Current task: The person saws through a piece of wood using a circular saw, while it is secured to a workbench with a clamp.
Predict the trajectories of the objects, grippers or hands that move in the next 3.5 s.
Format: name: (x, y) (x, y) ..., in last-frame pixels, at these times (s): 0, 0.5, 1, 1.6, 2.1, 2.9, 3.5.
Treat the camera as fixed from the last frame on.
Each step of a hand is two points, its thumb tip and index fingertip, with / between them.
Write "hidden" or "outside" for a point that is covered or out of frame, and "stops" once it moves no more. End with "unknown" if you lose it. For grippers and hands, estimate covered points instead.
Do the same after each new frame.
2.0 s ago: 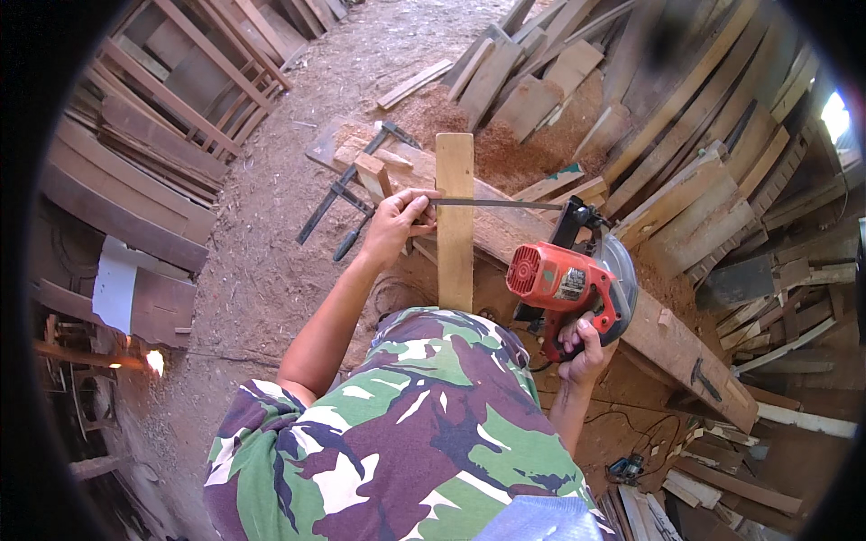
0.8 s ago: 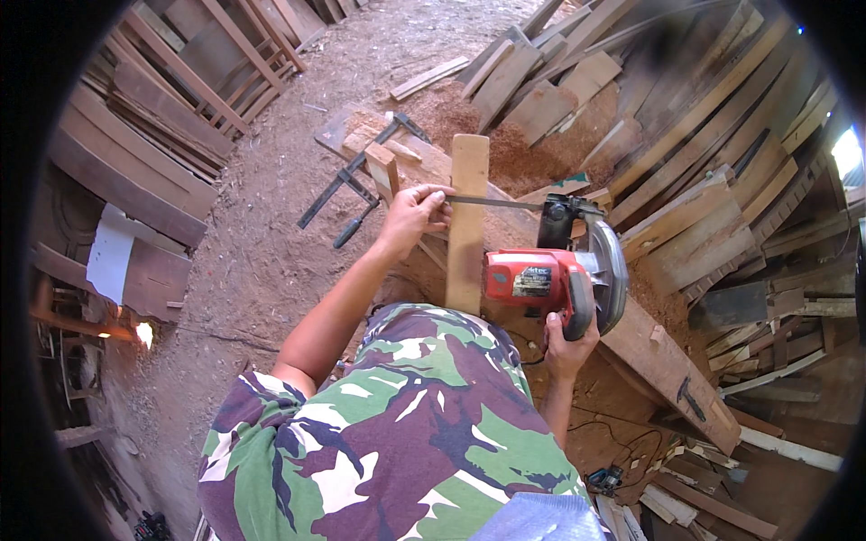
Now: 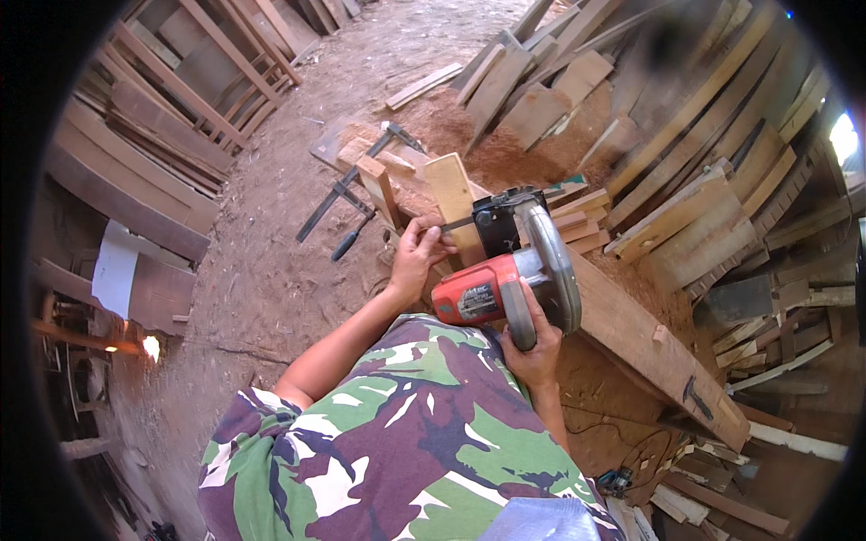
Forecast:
red circular saw: (511, 275) (515, 264) (517, 266) (524, 253) (530, 250) (535, 250) (528, 240)
wooden guide fence with metal rod: (457, 220) (484, 178) (464, 196) (489, 205) (499, 206) (507, 222) (531, 207)
left hand: (436, 227)/(441, 217) (454, 202)/(478, 193) (468, 224)/(470, 215) (502, 215)/(478, 215) (535, 199)/(518, 184) (572, 210)/(568, 192) (568, 213)/(572, 205)
right hand: (509, 326)/(525, 278) (495, 335)/(494, 288) (508, 326)/(504, 277) (544, 264)/(544, 252) (547, 260)/(548, 274) (554, 261)/(550, 262) (519, 330)/(515, 321)

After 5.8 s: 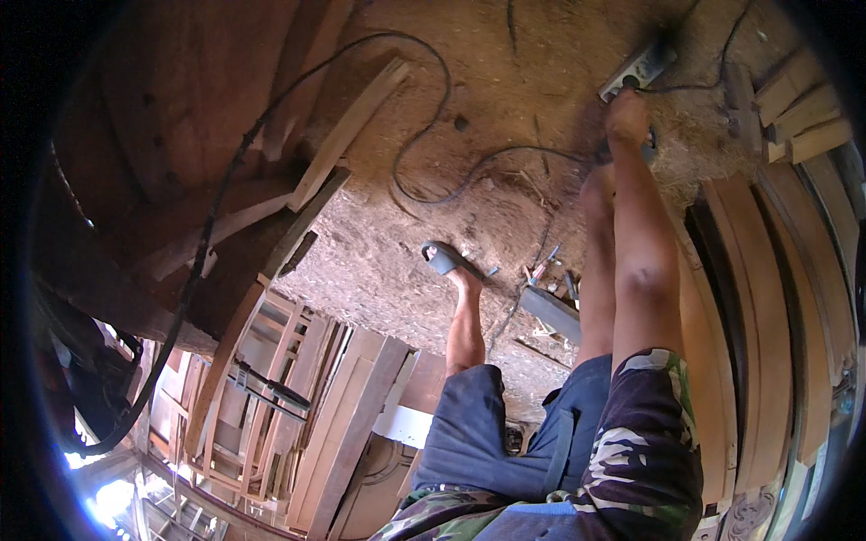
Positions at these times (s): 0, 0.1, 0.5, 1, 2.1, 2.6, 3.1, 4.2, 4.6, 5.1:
red circular saw: hidden hidden (55, 333) hidden (210, 540) (207, 516) stops
wooden guide fence with metal rod: (48, 321) (48, 321) (48, 321) (48, 321) (218, 421) (217, 414) (218, 411) (220, 411) stops
white power strip: (636, 72) (631, 61) (654, 74) hidden hidden hidden hidden hidden hidden hidden
right hand: (615, 94)/(619, 99) (611, 89)/(615, 93) (555, 120)/(577, 105) unknown

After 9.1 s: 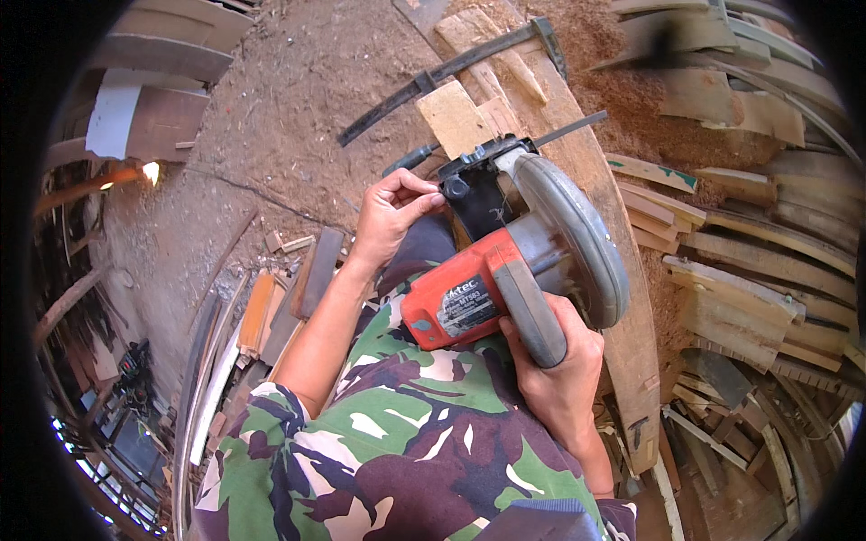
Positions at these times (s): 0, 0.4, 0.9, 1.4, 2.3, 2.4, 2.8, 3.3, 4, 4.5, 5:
left hand: (434, 197)/(430, 192) (463, 203)/(464, 183) (465, 213)/(470, 200) (463, 208)/(468, 185) (461, 205)/(463, 181) (464, 204)/(430, 183) (476, 196)/(438, 186) (459, 208)/(463, 178) (452, 208)/(472, 187) (469, 199)/(461, 172) (468, 198)/(453, 171)

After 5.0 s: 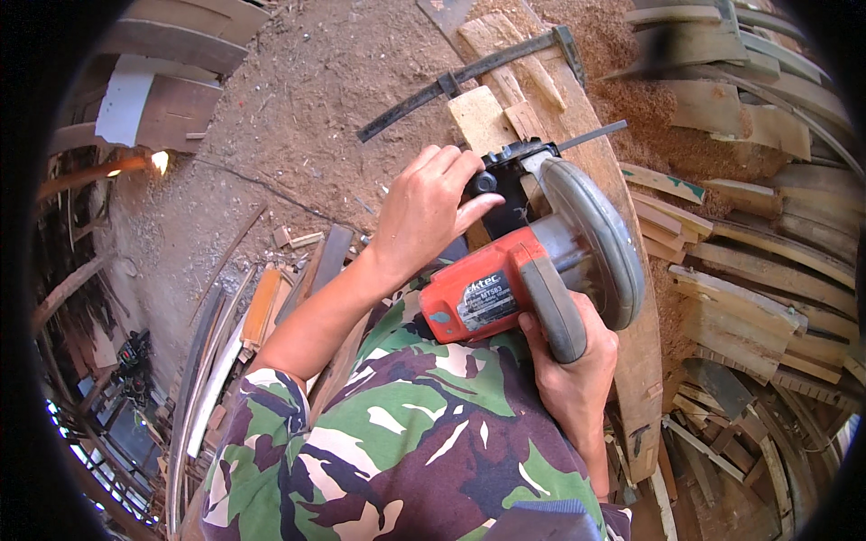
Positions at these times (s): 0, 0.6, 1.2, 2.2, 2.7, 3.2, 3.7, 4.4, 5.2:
left hand: (491, 198)/(478, 171) (481, 194)/(481, 160) (466, 189)/(476, 175) (471, 189)/(477, 186) (474, 187)/(465, 154) (476, 191)/(469, 155) (471, 185)/(468, 152) (465, 173)/(460, 140) (468, 182)/(465, 149)

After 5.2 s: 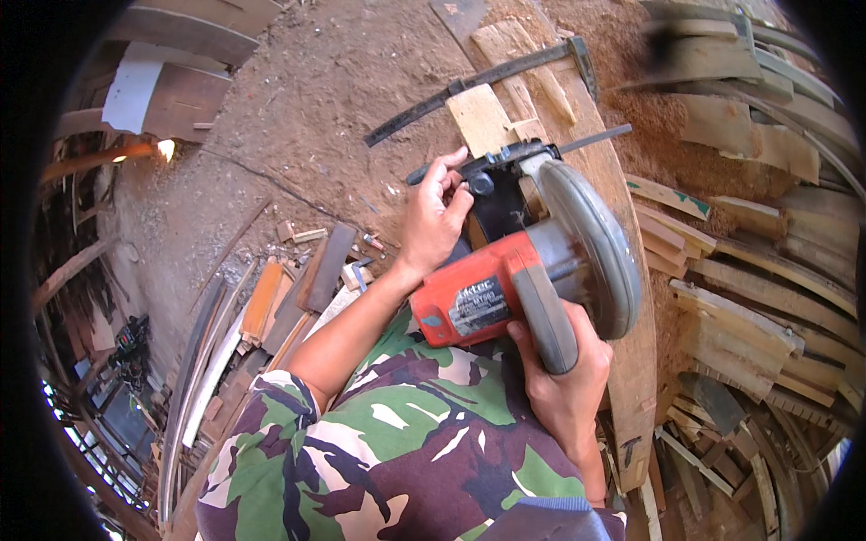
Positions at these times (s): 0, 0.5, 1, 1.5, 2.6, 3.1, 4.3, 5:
red circular saw: (528, 262) (538, 293) (539, 290) (533, 295) (549, 260) (542, 249) (526, 249) (532, 255)
wooden guide fence with metal rod: (487, 133) (499, 164) (498, 160) (487, 172) (457, 118) (457, 107) (472, 119) (509, 124)
left hand: (469, 188)/(467, 154) (482, 221)/(480, 186) (479, 218)/(478, 182) (467, 223)/(464, 189) (440, 171)/(430, 146) (441, 160)/(431, 137) (445, 188)/(443, 138) (456, 193)/(460, 162)
right hand: (515, 325)/(536, 299) (526, 356)/(546, 334) (521, 354)/(543, 330) (514, 365)/(530, 332) (513, 334)/(519, 307) (507, 330)/(511, 303) (502, 348)/(517, 300) (499, 342)/(515, 297)

